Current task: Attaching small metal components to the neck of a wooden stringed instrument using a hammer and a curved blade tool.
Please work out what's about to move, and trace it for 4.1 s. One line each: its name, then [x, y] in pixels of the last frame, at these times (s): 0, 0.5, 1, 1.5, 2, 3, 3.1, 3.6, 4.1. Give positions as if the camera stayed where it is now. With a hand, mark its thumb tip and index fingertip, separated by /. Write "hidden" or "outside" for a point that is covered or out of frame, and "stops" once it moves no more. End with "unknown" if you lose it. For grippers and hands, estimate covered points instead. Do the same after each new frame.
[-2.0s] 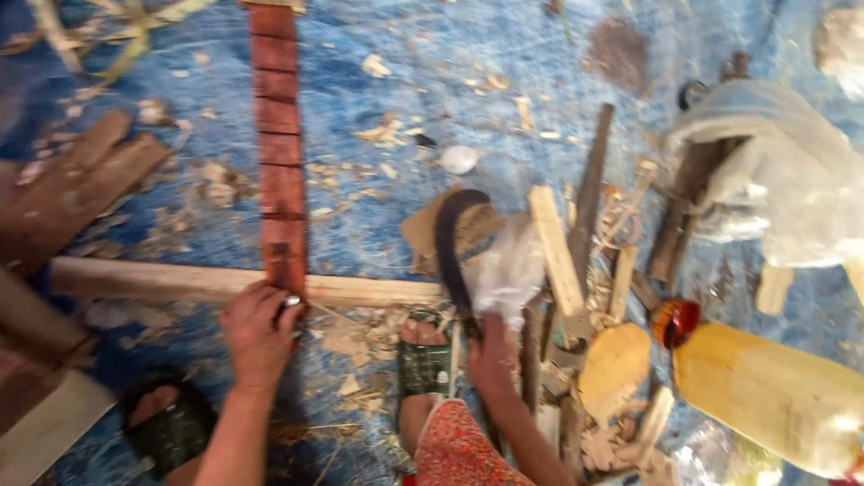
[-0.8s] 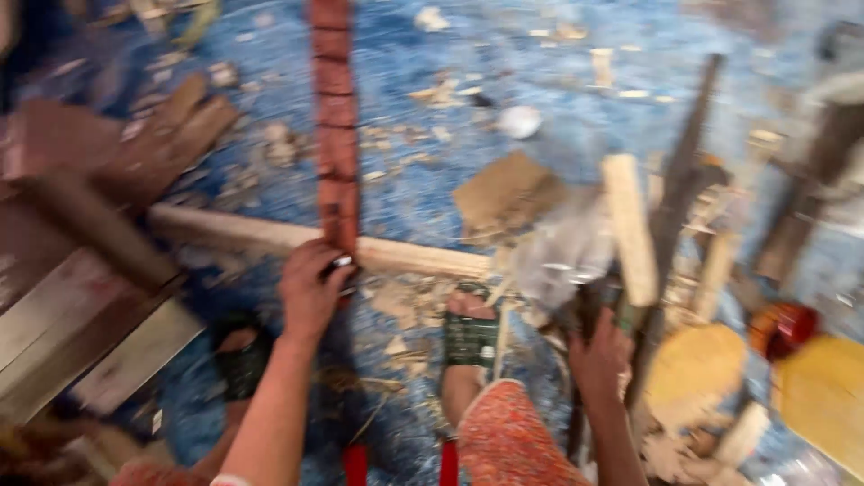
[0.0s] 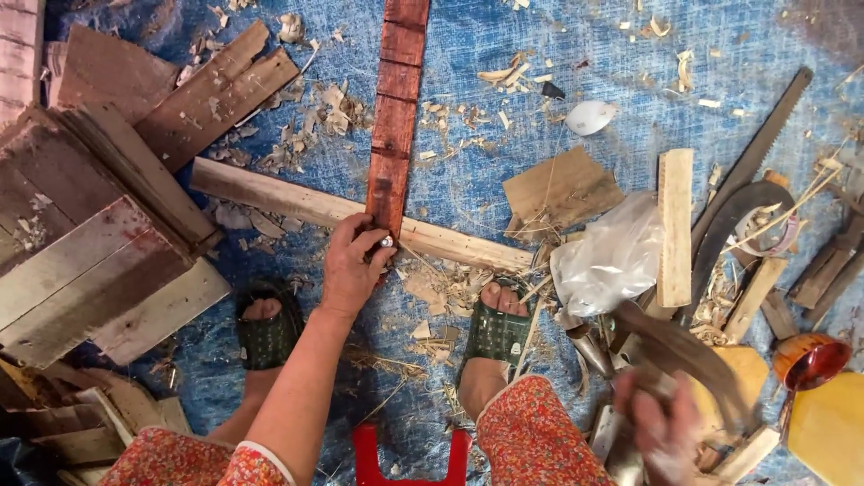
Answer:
claw hammer: [648, 385] [534, 300] [544, 305] [552, 315] [545, 316] [543, 314] [541, 313] [536, 297] [524, 285]
wooden stringed instrument with red fretted neck: [398, 81] [398, 98] [420, 34] [442, 66] stops
small silver metal peg: [386, 242] [395, 236] [405, 231] [405, 231] hidden hidden hidden hidden hidden
small silver metal peg: hidden hidden hidden [402, 194] [436, 213] [457, 223] [461, 222] stops
left hand: [391, 250]/[385, 235] [405, 240]/[396, 226] [418, 132]/[421, 129] [405, 204]/[406, 181] [435, 223]/[442, 202] [463, 227]/[461, 219] [461, 224]/[462, 219] [466, 222]/[465, 215] [466, 224]/[467, 203]
right hand: [638, 394]/[646, 368] [517, 299]/[522, 261] [532, 310]/[539, 277] [540, 325]/[547, 286] [527, 322]/[526, 305] [527, 318]/[534, 287] [525, 316]/[529, 288] [517, 296]/[514, 283] [504, 289]/[508, 264]

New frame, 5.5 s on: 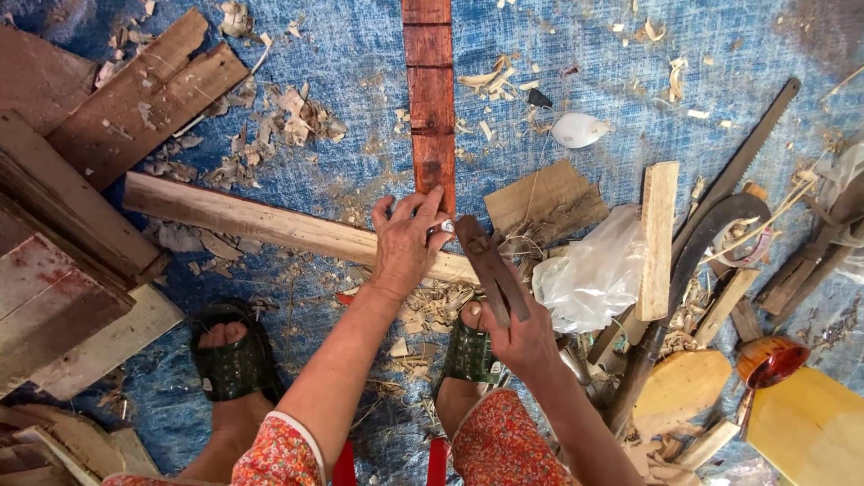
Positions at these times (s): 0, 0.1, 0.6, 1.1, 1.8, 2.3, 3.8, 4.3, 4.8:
claw hammer: [505, 300] [490, 287] [496, 289] [497, 289] [529, 305] [508, 304] [531, 308] [524, 307] [500, 289]
left hand: [447, 232]/[440, 184] [446, 233]/[438, 184] [446, 235]/[444, 204] [448, 234]/[444, 217] [446, 237]/[447, 215] [454, 232]/[449, 219] [459, 231]/[458, 181] stops
right hand: [476, 295]/[471, 259] [476, 290]/[472, 255] [478, 281]/[475, 260] [463, 277]/[464, 239] [513, 330]/[533, 279] [485, 321]/[514, 282] [511, 329]/[537, 300] [505, 331]/[527, 297] [485, 308]/[495, 279]

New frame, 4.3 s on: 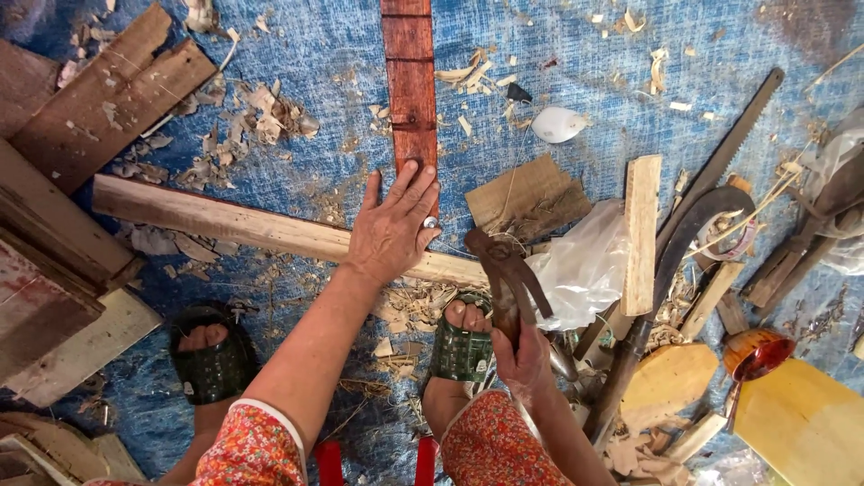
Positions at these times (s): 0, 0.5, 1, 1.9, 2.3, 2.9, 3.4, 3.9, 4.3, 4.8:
claw hammer: [508, 308] [483, 290] [457, 305] [515, 306] [498, 308] [505, 310] [492, 305] [506, 315] [487, 298] [466, 289]
left hand: [440, 228]/[437, 183] [434, 231]/[440, 181] [427, 226]/[436, 184] [436, 228]/[435, 182] [432, 231]/[432, 179] [424, 241]/[426, 178] [427, 237]/[424, 180] [429, 225]/[422, 179] [428, 228]/[426, 178] [418, 237]/[427, 177]
right hand: [488, 333]/[511, 298] [468, 310]/[478, 280] [451, 324]/[461, 283] [498, 328]/[522, 301] [479, 332]/[491, 297] [486, 338]/[493, 311] [468, 310]/[455, 257] [491, 332]/[497, 300] [469, 306]/[487, 271] [469, 305]/[470, 267]

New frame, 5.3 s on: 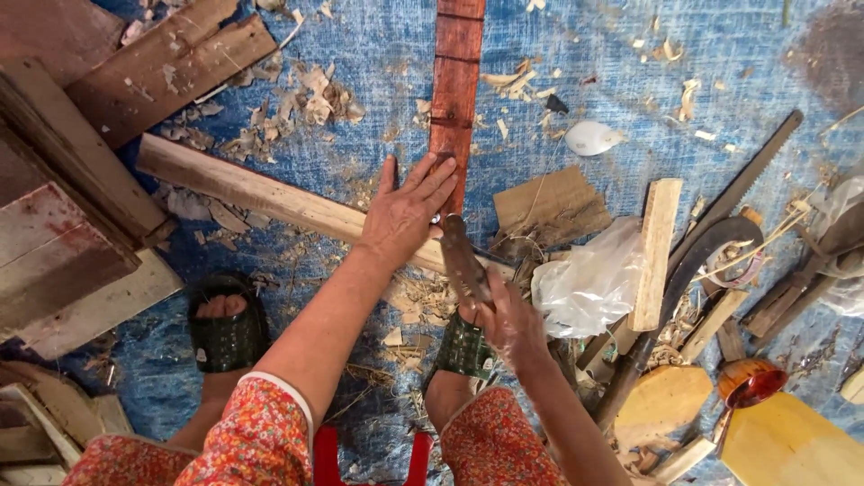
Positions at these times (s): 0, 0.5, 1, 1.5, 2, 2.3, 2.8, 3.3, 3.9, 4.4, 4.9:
claw hammer: [475, 289] [524, 305] [510, 323] [509, 335] [496, 317] [533, 305] [523, 312] [531, 322] [529, 324] [528, 318] [512, 313]
wooden stringed instrument with red fretted neck: [456, 59] [456, 59] [456, 59] [456, 59] [456, 59] [456, 59] [447, 60] [467, 31] [478, 12] [461, 58] [464, 67]
small silver metal peg: [435, 219] [435, 219] [435, 219] [435, 219] [435, 219] [432, 220] [426, 222] [419, 225] [397, 228] [433, 221] [436, 220]
small silver metal peg: [449, 218] [449, 218] [449, 218] [449, 218] [449, 218] [449, 218] [449, 218] [449, 228] [446, 236] [464, 222] [464, 222]
left hand: [438, 229]/[454, 176] [452, 220]/[450, 174] [438, 228]/[450, 171] [439, 227]/[451, 172] [439, 233]/[451, 174] [452, 224]/[452, 177] [437, 226]/[432, 193] [433, 232]/[427, 213] [432, 235]/[407, 202] [426, 224]/[421, 190] [442, 235]/[436, 210]
right hand: [478, 307]/[483, 284] [505, 325]/[525, 296] [495, 337]/[495, 324] [491, 314]/[465, 263] [478, 314]/[479, 288] [505, 315]/[512, 296] [503, 343]/[537, 309] [514, 346]/[553, 311] [513, 348]/[546, 308] [512, 345]/[546, 308] [496, 338]/[528, 296]

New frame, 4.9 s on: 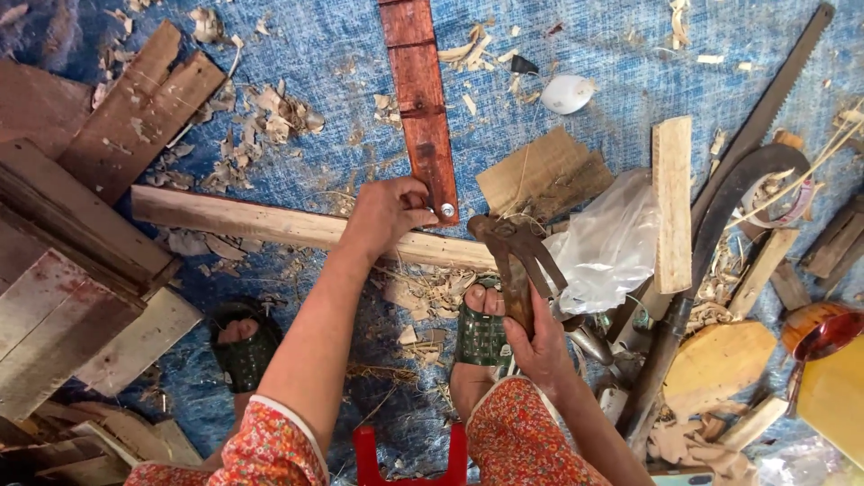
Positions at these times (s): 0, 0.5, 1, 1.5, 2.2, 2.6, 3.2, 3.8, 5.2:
claw hammer: [518, 294] [517, 287] [507, 283] [480, 272] [513, 275] [492, 303] [476, 268] [535, 283] [485, 265]
left hand: [436, 225]/[427, 201] [438, 213]/[432, 204] [429, 215]/[427, 209] [417, 217]/[422, 207] [441, 216]/[433, 196] [399, 215]/[397, 203] [403, 219]/[406, 208] [447, 220]/[430, 174] [394, 227]/[387, 205]
right hand: [506, 323]/[534, 274] [506, 319]/[532, 270] [489, 308]/[508, 262] [477, 288]/[490, 248] [487, 297]/[503, 257] [481, 295]/[491, 269] [485, 291]/[491, 255] [515, 312]/[537, 267] [479, 279]/[492, 241]

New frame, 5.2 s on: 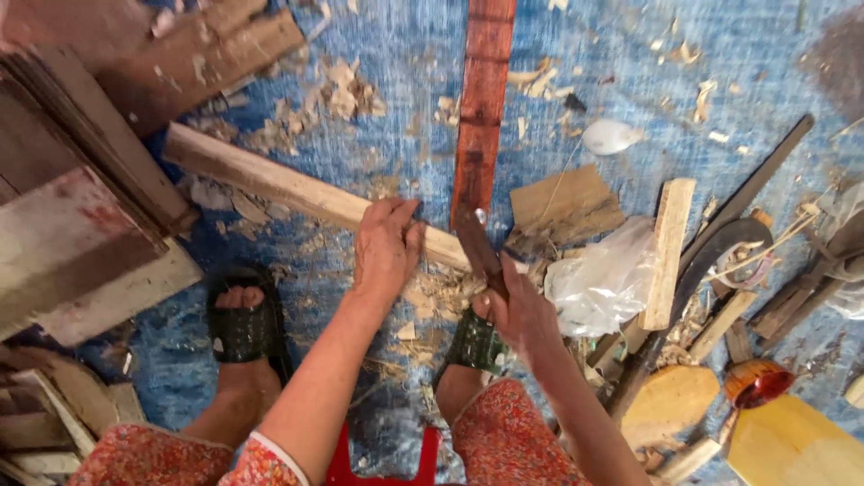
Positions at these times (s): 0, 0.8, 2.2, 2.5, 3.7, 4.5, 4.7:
claw hammer: [494, 277] [557, 281] [548, 285] stops
small silver metal peg: hidden [457, 208] [386, 188] stops
small metal screw with washer: hidden hidden hidden hidden [406, 358] [408, 337] [406, 336]
left hand: [420, 224]/[417, 201] [460, 216]/[447, 205] [183, 317]/[192, 299] [275, 252]/[272, 251] [389, 360]/[385, 377] [383, 335]/[391, 344] [383, 344]/[391, 346]
right hand: [491, 288]/[505, 255] [545, 302]/[573, 271] [472, 301]/[467, 281] [482, 290]/[474, 273] [413, 375]/[405, 358] [415, 344]/[400, 326] [406, 346]/[397, 327]

